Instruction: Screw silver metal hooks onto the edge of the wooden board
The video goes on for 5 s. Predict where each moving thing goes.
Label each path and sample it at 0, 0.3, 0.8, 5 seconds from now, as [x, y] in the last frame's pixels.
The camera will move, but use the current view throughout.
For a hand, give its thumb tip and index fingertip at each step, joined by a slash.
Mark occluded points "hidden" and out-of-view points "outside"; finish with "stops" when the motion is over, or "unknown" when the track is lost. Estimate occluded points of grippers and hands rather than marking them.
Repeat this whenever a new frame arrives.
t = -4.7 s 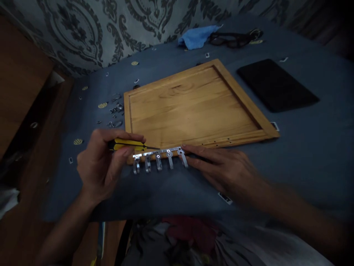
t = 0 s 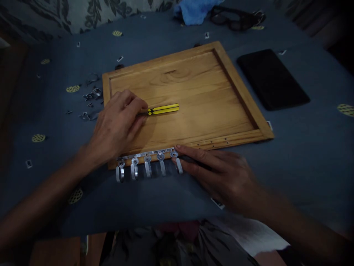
left hand: [145, 115]/[147, 110] [145, 115]/[148, 111] [154, 125]/[158, 123] [72, 116]/[68, 110]

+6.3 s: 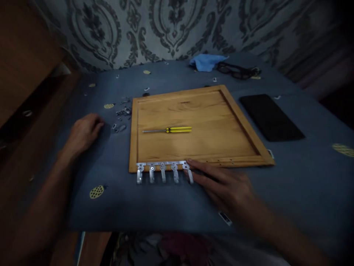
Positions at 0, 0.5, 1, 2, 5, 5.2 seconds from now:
small metal screw: hidden [142, 135] [185, 159] [185, 159] [185, 162] [185, 162]
left hand: [103, 124]/[104, 126] [141, 136]/[139, 137] [184, 160]/[179, 164] [185, 159]/[180, 162] unknown

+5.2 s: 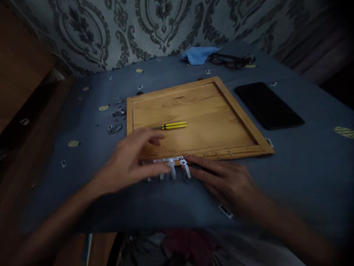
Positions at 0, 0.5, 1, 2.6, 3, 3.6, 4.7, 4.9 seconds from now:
yellow and black screwdriver: [165, 126] [165, 126] [165, 126] [220, 99] [218, 122] [189, 132] [190, 137] [192, 138]
left hand: [169, 165]/[162, 140] [186, 185]/[184, 145] [186, 178]/[182, 140] [187, 180]/[179, 151] [189, 180]/[180, 151] [188, 179]/[180, 152] stops
right hand: [204, 174]/[185, 171] [201, 174]/[183, 171] [201, 174]/[183, 171] [211, 102]/[212, 93] [209, 128]/[220, 100] [183, 129]/[191, 130] [186, 131]/[193, 133] [183, 136]/[199, 137]

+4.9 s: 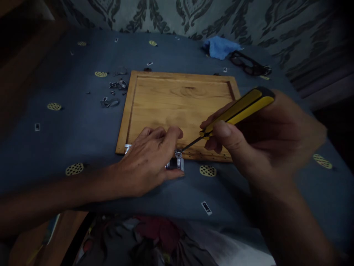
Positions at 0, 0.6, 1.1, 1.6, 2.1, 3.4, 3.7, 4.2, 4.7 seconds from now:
yellow and black screwdriver: [217, 126] [224, 134] [225, 134] [228, 135] [223, 132] [227, 136] [222, 133] [222, 135] [219, 135]
right hand: [202, 123]/[218, 129] [193, 135]/[208, 132] [202, 129]/[208, 129] [214, 144]/[214, 136] [203, 140]/[214, 120] [196, 141]/[218, 129] [215, 135]/[212, 121] [218, 135]/[216, 117] [219, 132]/[210, 112]

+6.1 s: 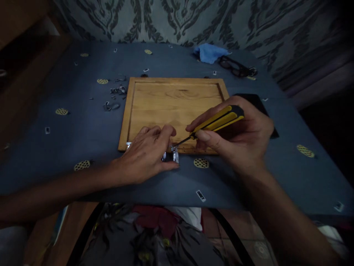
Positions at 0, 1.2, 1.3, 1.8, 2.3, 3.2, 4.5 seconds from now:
yellow and black screwdriver: [204, 130] [220, 119] [211, 119] [202, 123] [202, 128] [221, 118] [205, 131]
right hand: [190, 130]/[203, 124] [212, 113]/[211, 119] [205, 116]/[207, 124] [187, 123]/[197, 123] [188, 135]/[189, 131] [214, 113]/[217, 117] [189, 137]/[195, 132]

